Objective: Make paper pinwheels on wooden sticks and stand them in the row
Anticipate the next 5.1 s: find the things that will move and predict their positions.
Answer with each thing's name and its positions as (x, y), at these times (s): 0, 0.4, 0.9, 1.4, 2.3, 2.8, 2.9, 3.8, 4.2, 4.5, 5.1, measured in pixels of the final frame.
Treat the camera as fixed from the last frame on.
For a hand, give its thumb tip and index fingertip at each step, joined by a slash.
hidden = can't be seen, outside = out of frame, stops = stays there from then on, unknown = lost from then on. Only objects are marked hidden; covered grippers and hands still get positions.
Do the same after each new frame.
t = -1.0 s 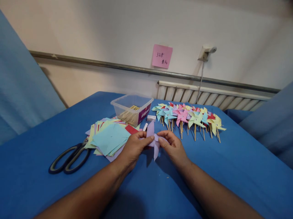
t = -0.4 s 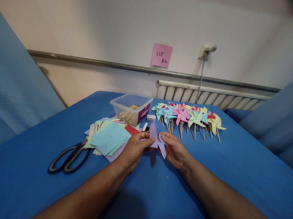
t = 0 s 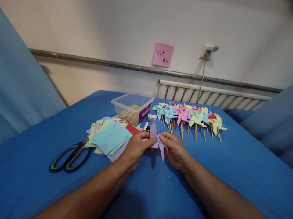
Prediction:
right hand: (160, 137)/(160, 138) (159, 139)/(160, 132) (159, 139)/(158, 135) (158, 140)/(158, 136) (158, 140)/(159, 139) (158, 140)/(160, 139) (158, 140)/(160, 139) (158, 140)/(160, 141) stops

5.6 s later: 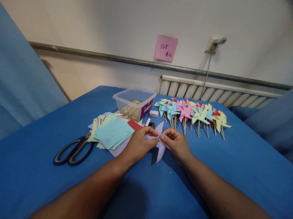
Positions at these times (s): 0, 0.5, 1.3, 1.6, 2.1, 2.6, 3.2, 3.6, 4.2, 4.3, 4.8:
purple paper pinwheel: (159, 139) (158, 139) (158, 139) (157, 138) (157, 137) (150, 130) (155, 132) (156, 134) (157, 136) (156, 136) (156, 132)
left hand: (159, 139)/(157, 137) (159, 137)/(155, 136) (159, 137)/(154, 135) (159, 137)/(155, 130) (157, 134)/(152, 127) (152, 130)/(152, 127) (155, 130)/(154, 125) (159, 132)/(152, 127) (161, 138)/(157, 131) (160, 137)/(156, 132) (155, 132)/(157, 131)
right hand: (160, 136)/(163, 137) (160, 136)/(162, 139) (158, 137)/(161, 138) (159, 137)/(162, 136) (169, 127)/(164, 133) (168, 129)/(164, 128) (166, 133)/(164, 128) (161, 132)/(162, 131) (158, 135)/(161, 137) (158, 135)/(160, 137) (172, 126)/(164, 131)

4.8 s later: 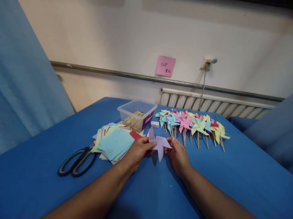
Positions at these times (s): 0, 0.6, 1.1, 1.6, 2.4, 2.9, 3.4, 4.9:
purple paper pinwheel: (158, 143) (172, 162) (166, 153) (163, 146) (162, 143) (159, 140) (158, 142) (159, 144)
left hand: (157, 142)/(158, 142) (160, 160)/(172, 163) (157, 153)/(166, 153) (156, 148)/(165, 147) (157, 146)/(163, 143) (158, 143)/(160, 141) (160, 145)/(159, 145) (161, 148)/(160, 149)
right hand: (173, 137)/(166, 141) (169, 136)/(166, 140) (171, 137)/(165, 140) (170, 146)/(168, 139) (170, 142)/(170, 138) (167, 139)/(168, 139) (163, 148)/(160, 138) (164, 146)/(162, 145)

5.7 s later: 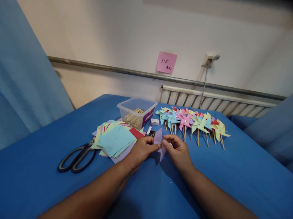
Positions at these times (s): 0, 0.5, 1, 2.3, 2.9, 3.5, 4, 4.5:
wooden stick: hidden hidden hidden (138, 95) (172, 151) (168, 158) (176, 153) (167, 168)
right hand: (164, 142)/(163, 139) (165, 142)/(162, 142) (171, 140)/(166, 137) (137, 101)/(138, 95) (170, 143)/(165, 146) (164, 148)/(164, 156) (174, 143)/(172, 148) (166, 161)/(161, 161)

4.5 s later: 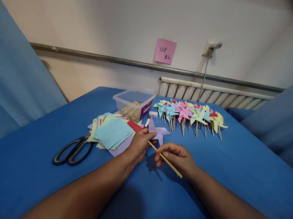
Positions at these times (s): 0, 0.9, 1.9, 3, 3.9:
wooden stick: (165, 159) (165, 157) (169, 151) (168, 151) (168, 148)
left hand: (158, 133)/(156, 133) (160, 134)/(158, 135) (164, 136)/(163, 137) stops
right hand: (164, 152)/(158, 152) (157, 149)/(160, 152) (164, 139)/(165, 146) (162, 141)/(166, 145) (164, 140)/(168, 146)

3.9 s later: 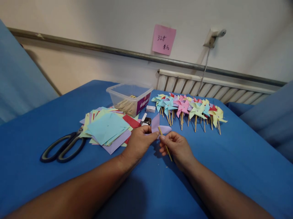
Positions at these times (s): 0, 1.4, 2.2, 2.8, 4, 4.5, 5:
purple paper pinwheel: (158, 128) (165, 125) (165, 129) (162, 130) (161, 140) (160, 138) (160, 137)
wooden stick: (165, 144) (164, 144) (163, 148) (161, 150) (152, 156) (152, 154) (152, 154)
left hand: (160, 133)/(159, 134) (161, 131)/(163, 140) (157, 125)/(155, 122) (162, 130)/(161, 125) (167, 138)/(163, 137) (164, 134)/(162, 133) (162, 137)/(163, 134)
right hand: (160, 136)/(165, 142) (162, 134)/(164, 139) (165, 135)/(162, 136) (162, 136)/(159, 138) (170, 131)/(167, 134) (171, 129)/(168, 135) (165, 132)/(170, 137)

